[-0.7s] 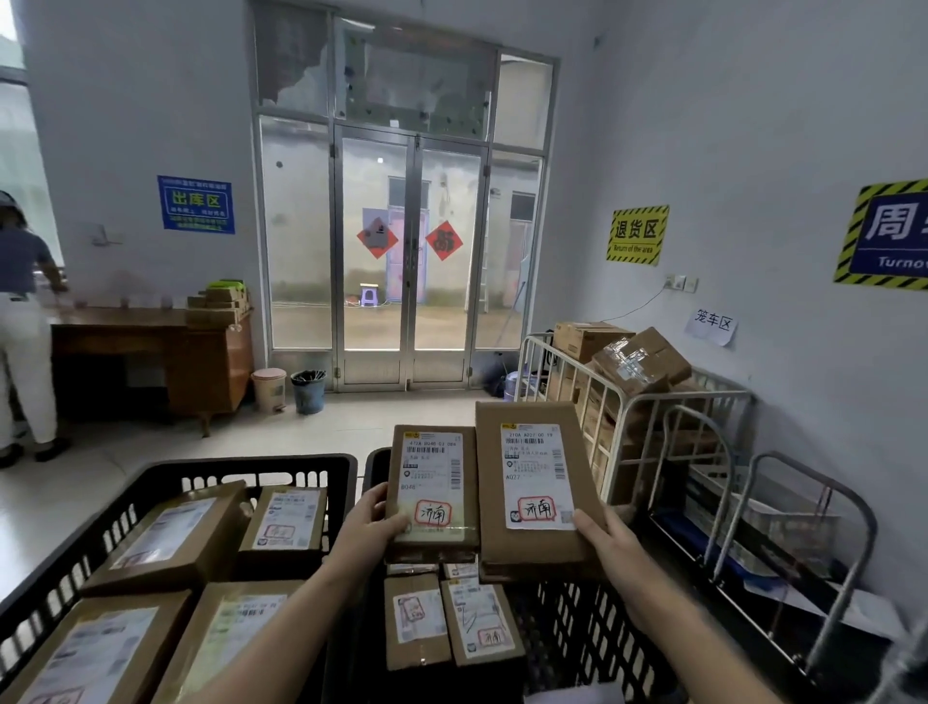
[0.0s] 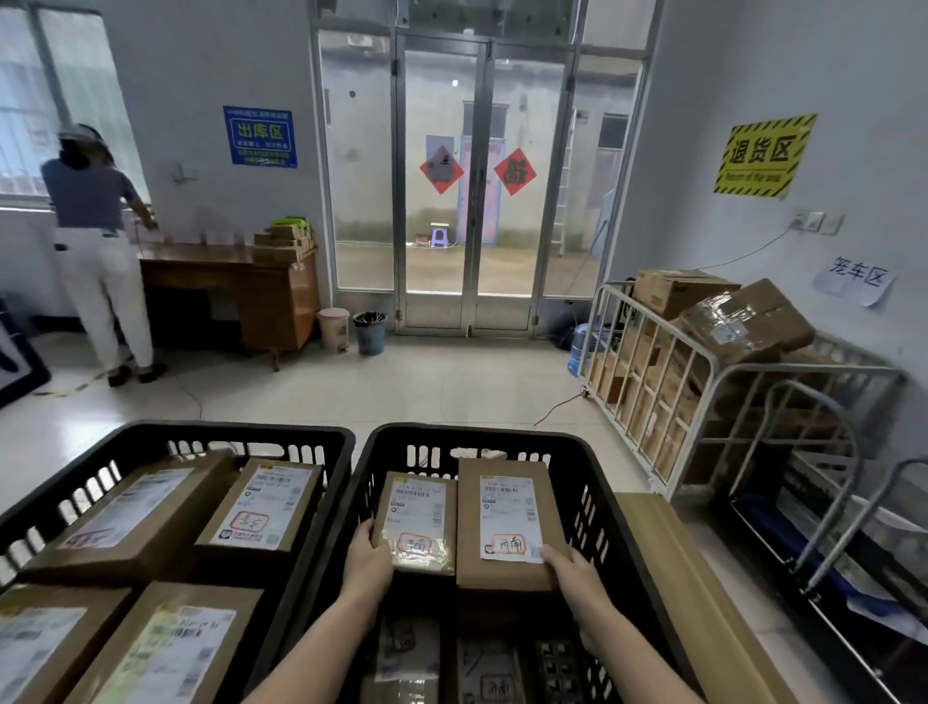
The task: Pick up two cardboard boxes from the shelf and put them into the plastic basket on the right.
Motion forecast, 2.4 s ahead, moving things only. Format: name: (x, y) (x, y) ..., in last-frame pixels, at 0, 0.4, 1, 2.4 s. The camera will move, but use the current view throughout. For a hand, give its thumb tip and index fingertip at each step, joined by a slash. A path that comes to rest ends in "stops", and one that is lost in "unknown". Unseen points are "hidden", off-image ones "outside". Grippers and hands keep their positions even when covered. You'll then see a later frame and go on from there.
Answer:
left hand: (385, 538)/(375, 515) (388, 532)/(385, 517) (408, 531)/(382, 500) (412, 554)/(430, 493)
right hand: (540, 545)/(541, 542) (526, 542)/(533, 541) (524, 536)/(540, 521) (498, 578)/(483, 516)

